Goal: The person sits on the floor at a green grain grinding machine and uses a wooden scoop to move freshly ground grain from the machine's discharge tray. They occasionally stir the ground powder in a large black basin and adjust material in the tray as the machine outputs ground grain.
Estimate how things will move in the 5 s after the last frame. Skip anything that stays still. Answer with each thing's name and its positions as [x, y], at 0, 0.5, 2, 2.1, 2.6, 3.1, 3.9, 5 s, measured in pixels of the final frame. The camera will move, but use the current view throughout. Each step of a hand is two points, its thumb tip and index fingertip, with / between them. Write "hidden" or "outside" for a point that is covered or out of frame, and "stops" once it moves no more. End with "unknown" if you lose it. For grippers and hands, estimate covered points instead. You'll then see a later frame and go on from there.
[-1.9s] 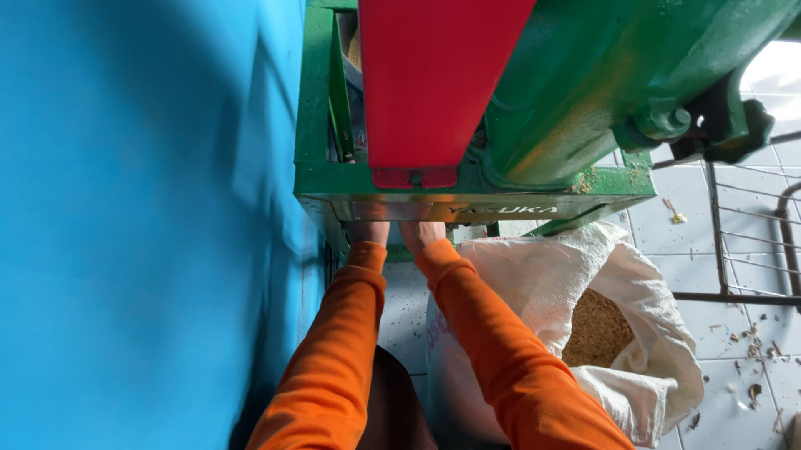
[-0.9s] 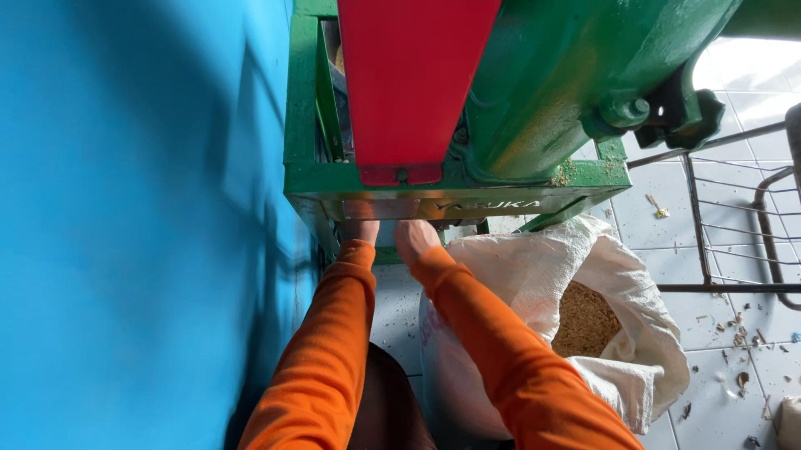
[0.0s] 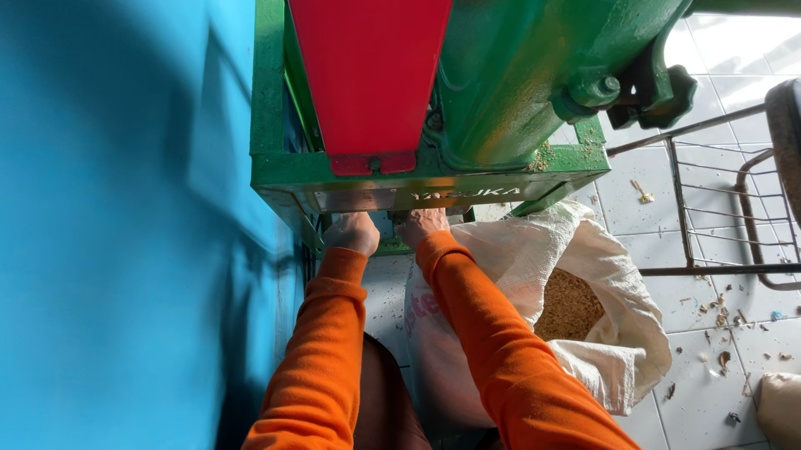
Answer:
left hand: [368, 221]/[364, 211] [367, 224]/[364, 213] [384, 252]/[425, 238] [389, 262]/[423, 241] [495, 258]/[495, 215] unknown
right hand: [381, 223]/[394, 179] [382, 232]/[412, 174] [425, 294]/[416, 245] [443, 297]/[440, 249] outside outside outside outside

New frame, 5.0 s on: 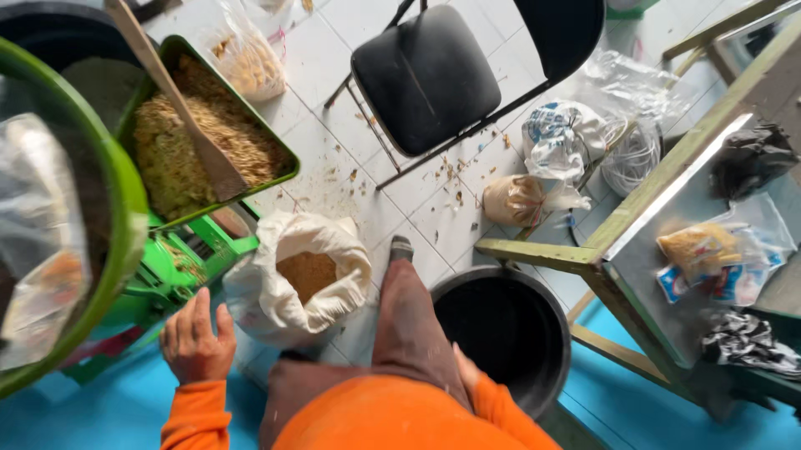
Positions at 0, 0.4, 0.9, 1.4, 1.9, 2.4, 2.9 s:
long wooden spatula scoop: [176, 105] [176, 105] [176, 105] [176, 105] [176, 105] [176, 105] [136, 91]
left hand: [221, 304]/[204, 290] [305, 288]/[284, 270] [290, 294]/[283, 283] [233, 168]/[206, 178] [274, 175]/[253, 181] [232, 181]/[208, 197] [204, 161]/[175, 185]
right hand: [435, 330]/[423, 344] [488, 203]/[491, 215] [450, 143]/[456, 147] [265, 51]/[269, 48] [297, 102]/[284, 89] [261, 106]/[222, 94] [69, 10]/[71, 24]

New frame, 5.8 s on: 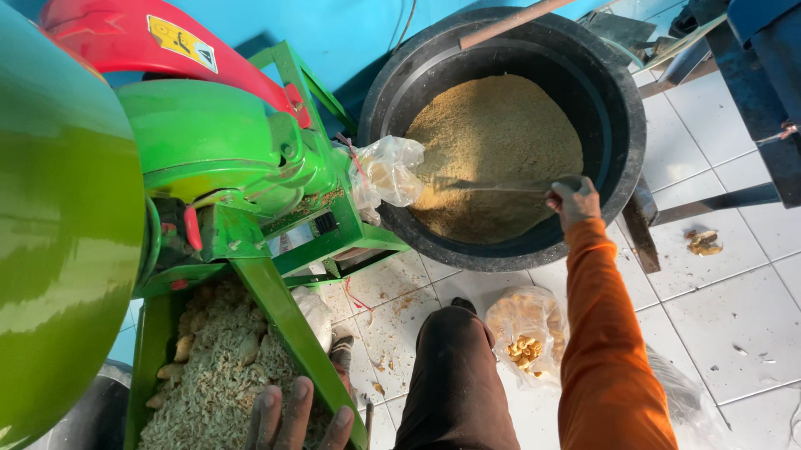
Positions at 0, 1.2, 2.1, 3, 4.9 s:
long wooden spatula scoop: [503, 186] [488, 186] [527, 224] [508, 209] [464, 180]
right hand: [550, 177]/[554, 172] [503, 195]/[501, 215] [536, 243]/[535, 213] [528, 237]/[533, 227] [496, 179]/[495, 180]

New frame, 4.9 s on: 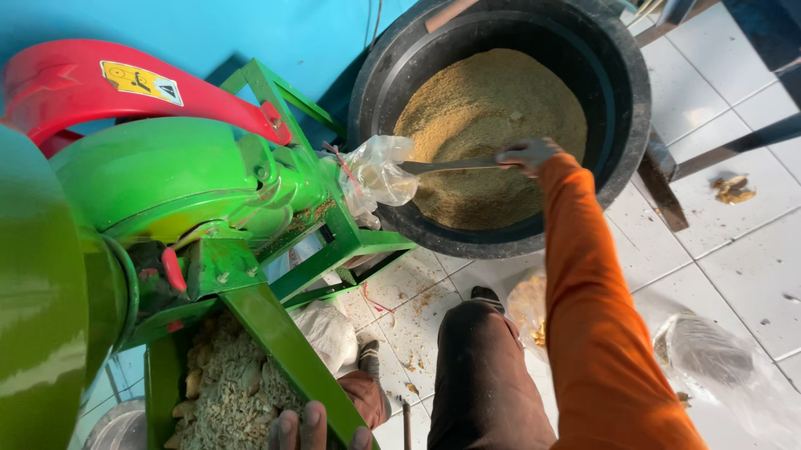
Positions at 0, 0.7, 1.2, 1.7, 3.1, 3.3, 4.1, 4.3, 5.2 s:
long wooden spatula scoop: [461, 165] [459, 202] [514, 177] [524, 228] outside outside outside outside outside
left hand: [346, 399]/[360, 418] outside/[364, 413] outside/[365, 407] outside/[347, 442] outside/[199, 415] outside/[198, 422] outside/[196, 432] outside/[189, 432] [212, 322]/[217, 313]
right hand: [492, 159]/[492, 159] [480, 210]/[477, 206] [527, 190]/[534, 189] [544, 232]/[545, 223] outside outside outside outside outside

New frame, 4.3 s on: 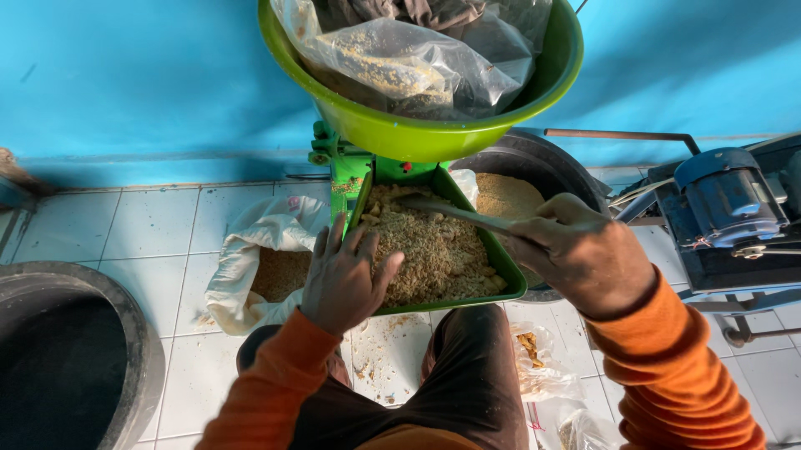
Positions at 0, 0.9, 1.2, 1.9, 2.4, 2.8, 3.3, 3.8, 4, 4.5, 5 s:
long wooden spatula scoop: [468, 216] [471, 225] [460, 224] [475, 221] [473, 227] [465, 224] [453, 226] [460, 232] [488, 228] [471, 226] [448, 223]
left hand: [399, 253]/[374, 234] [385, 195]/[379, 195] [381, 192]/[379, 182] [388, 199]/[387, 202] [383, 200]/[376, 209] [375, 204]/[368, 205] [377, 204]/[372, 206] [370, 208]/[360, 224] [378, 210]/[363, 223] [386, 213]/[360, 221] [381, 227]/[376, 210]
right hand: [500, 242]/[503, 226] [493, 245]/[491, 237] [481, 254]/[490, 252] [499, 248]/[512, 243] [498, 273]/[504, 255] [486, 250]/[495, 243] [470, 255]/[473, 252] [483, 265]/[489, 255] [521, 262]/[532, 257] [485, 253]/[489, 242] [469, 248]/[470, 238]

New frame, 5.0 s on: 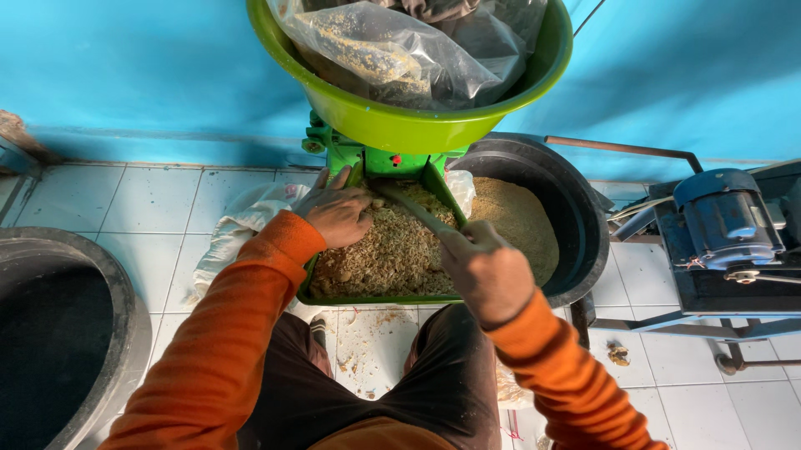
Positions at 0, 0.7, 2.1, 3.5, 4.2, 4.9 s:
long wooden spatula scoop: [428, 219] [482, 215] [434, 225] [446, 223] [444, 225] [408, 223]
left hand: [368, 219]/[365, 202] [381, 244]/[368, 212] [382, 251]/[368, 220] [384, 260]/[372, 227] stops
right hand: [446, 245]/[449, 236] [520, 232]/[552, 229] [473, 255]/[487, 254] [492, 248]/[501, 242] [499, 252]/[512, 246] [429, 266]/[436, 257]

